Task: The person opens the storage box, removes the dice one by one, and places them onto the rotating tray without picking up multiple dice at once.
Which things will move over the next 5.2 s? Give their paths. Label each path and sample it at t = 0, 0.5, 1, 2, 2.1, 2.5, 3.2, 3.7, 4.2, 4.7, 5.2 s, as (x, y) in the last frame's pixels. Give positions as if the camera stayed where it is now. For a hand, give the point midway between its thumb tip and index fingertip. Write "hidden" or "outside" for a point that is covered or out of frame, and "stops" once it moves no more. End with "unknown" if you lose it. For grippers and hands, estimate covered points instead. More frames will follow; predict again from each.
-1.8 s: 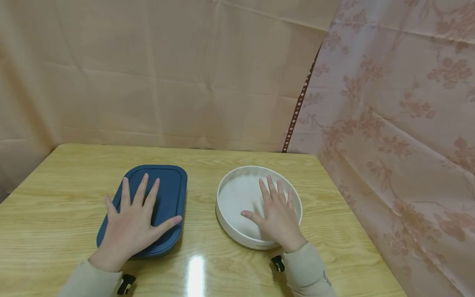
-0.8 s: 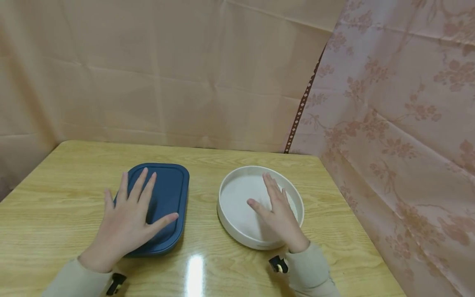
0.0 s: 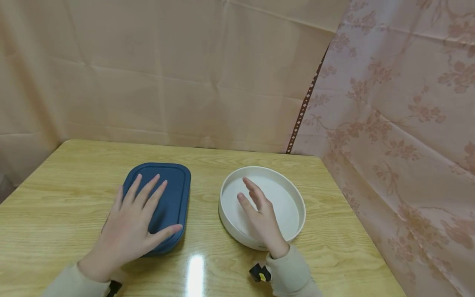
dark blue box lid: (152, 204) (152, 204) (152, 204) (150, 201) (150, 201) (151, 201) (152, 201) (152, 200) (146, 193) (131, 181) (116, 184)
left hand: (175, 205) (181, 218) (185, 224) (177, 237) (177, 237) (176, 239) (177, 236) (175, 230) (163, 219) (123, 205) (90, 198)
right hand: (242, 186) (222, 189) (202, 196) (191, 212) (190, 213) (188, 216) (185, 221) (184, 222) (182, 222) stops

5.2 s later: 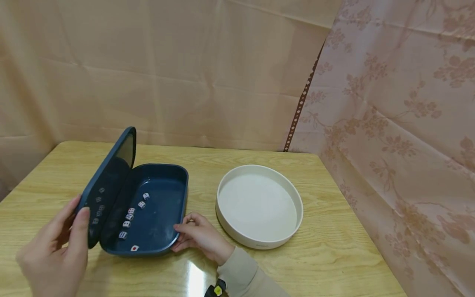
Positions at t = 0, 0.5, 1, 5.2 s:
dark blue box lid: (110, 186) (94, 187) (82, 191) (86, 215)
left hand: (83, 200) (51, 202) (22, 210) (24, 251)
right hand: (178, 226) (179, 226) (180, 227) (188, 224)

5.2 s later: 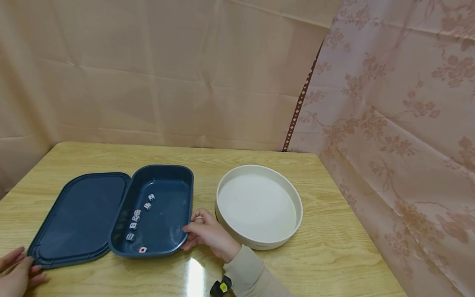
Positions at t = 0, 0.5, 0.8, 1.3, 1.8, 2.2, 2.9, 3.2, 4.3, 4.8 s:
right hand: (188, 226) (187, 225) (187, 225) (192, 224) (209, 212) (235, 197) (279, 190) (293, 191) (308, 200) (302, 200)

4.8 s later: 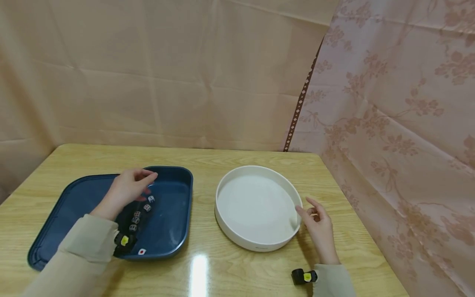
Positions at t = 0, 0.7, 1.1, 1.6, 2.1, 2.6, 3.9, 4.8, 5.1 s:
small white die: (151, 199) (151, 199) (151, 199) (151, 199) (152, 200) (153, 199) (162, 198) (172, 181) (179, 179)
left hand: (158, 174) (154, 181) (155, 187) (153, 192) (153, 197) (154, 199) (165, 200) (177, 181) (185, 179)
right hand: (302, 201) (296, 206) stops

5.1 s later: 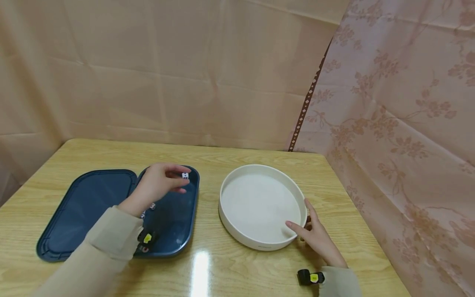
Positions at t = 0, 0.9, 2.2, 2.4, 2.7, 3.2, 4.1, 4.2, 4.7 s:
small white die: (185, 176) (215, 179) (250, 197) (253, 196) (256, 196) (258, 199) hidden hidden hidden
left hand: (191, 176) (221, 181) (255, 198) (257, 197) (261, 197) (263, 200) (262, 201) (262, 201) (264, 195)

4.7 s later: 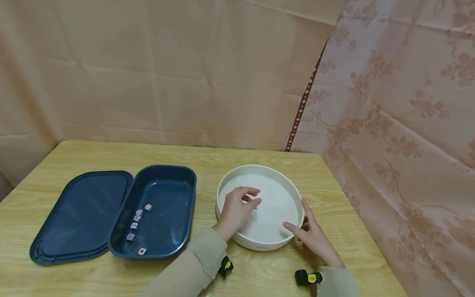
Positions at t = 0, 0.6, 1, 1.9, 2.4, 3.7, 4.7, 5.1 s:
left hand: (261, 196) (267, 188) (260, 182) (200, 158) (171, 158) (153, 185) (154, 201) (153, 206)

